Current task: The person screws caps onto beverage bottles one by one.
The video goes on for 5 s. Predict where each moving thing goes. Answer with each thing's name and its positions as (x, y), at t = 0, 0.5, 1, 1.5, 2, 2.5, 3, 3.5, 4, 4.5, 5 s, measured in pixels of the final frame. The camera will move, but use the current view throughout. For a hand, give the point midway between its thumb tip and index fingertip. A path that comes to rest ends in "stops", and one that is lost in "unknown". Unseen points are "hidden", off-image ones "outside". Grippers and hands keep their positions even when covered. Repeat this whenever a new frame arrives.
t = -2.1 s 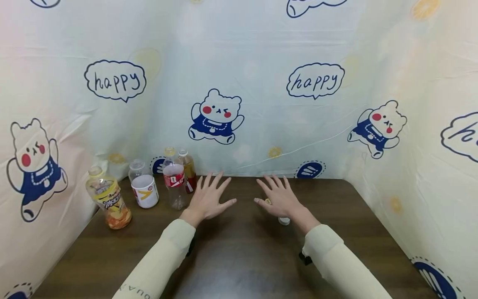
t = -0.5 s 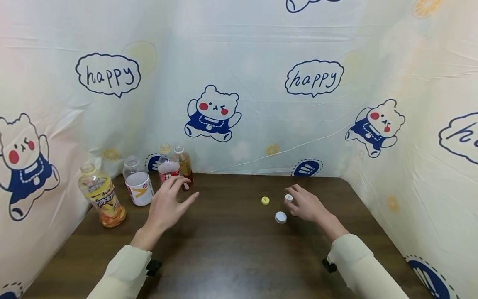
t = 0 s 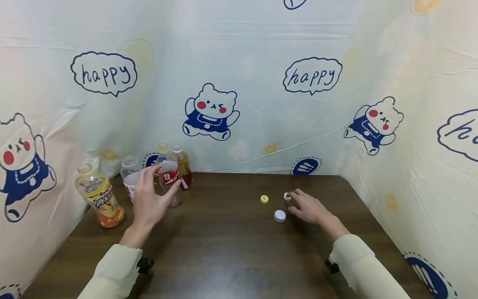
empty clear bottle with red label: (169, 175) (169, 175) (169, 175) (167, 175) (167, 175) (168, 175) (172, 175) (181, 176) (190, 177) (198, 180) (201, 180)
golden yellow bottle cap: hidden (294, 210) (294, 210) (294, 209) (294, 209) (295, 208) (294, 208) (293, 204) (291, 201) (286, 197) (279, 192)
left hand: (162, 174) (157, 167) (159, 162) (158, 162) (157, 161) (160, 159) (167, 159) (179, 161) (188, 165) (197, 168) (200, 170)
right hand: (281, 203) (282, 209) (283, 213) (284, 213) (283, 212) (285, 211) (285, 210) (283, 205) (281, 202) (278, 199) (270, 195)

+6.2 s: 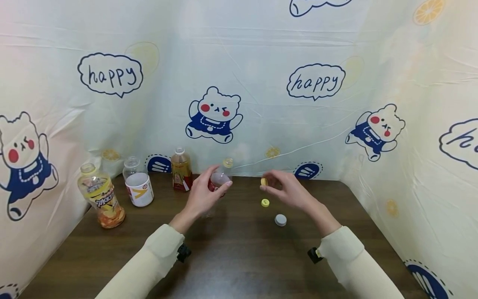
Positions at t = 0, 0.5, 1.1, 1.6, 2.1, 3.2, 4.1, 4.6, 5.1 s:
empty clear bottle with red label: (219, 184) (226, 185) (231, 185) (234, 188) stops
golden yellow bottle cap: (264, 182) (256, 172) (251, 165) (252, 167) (250, 171) stops
left hand: (219, 174) (227, 177) (232, 178) (237, 181) stops
right hand: (254, 185) (246, 174) (242, 166) (244, 169) (242, 173) (242, 173) (242, 167) (241, 174) (244, 176)

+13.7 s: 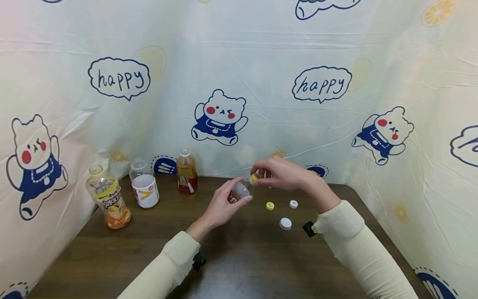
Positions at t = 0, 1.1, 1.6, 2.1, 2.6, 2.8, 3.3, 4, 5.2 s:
empty clear bottle with red label: (238, 194) (239, 193) (242, 191) (238, 181) (233, 176) (234, 174) (235, 168) stops
golden yellow bottle cap: (255, 179) (256, 178) (258, 177) (250, 163) (238, 151) (237, 150) (236, 144) stops
left hand: (242, 188) (242, 188) (244, 186) (239, 175) (231, 163) (231, 161) (230, 154) (229, 151) (180, 154)
right hand: (245, 181) (246, 181) (251, 175) (251, 174) (261, 184) (265, 191) (272, 200) (277, 202) (284, 197)

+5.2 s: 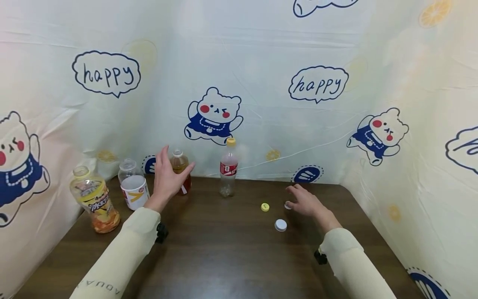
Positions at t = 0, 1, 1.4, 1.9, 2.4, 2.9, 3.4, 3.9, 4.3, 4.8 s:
amber tea bottle with dark red label: (181, 172) (184, 171) (194, 174) (207, 185) (213, 193) (224, 199) (229, 204) (234, 205) (238, 207) (240, 209)
small white bottle cap: (288, 204) (289, 204) (289, 204) (288, 204) (287, 205) (285, 203) (282, 197) (274, 188) (269, 183) (260, 185)
left hand: (173, 154) (177, 158) (188, 162) (203, 172) (210, 180) (222, 187) (228, 192) (234, 194) (238, 197) (242, 199)
right hand: (279, 198) (279, 203) (278, 204) (277, 205) (277, 205) (277, 203) (273, 197) (264, 189) (258, 185) (249, 188)

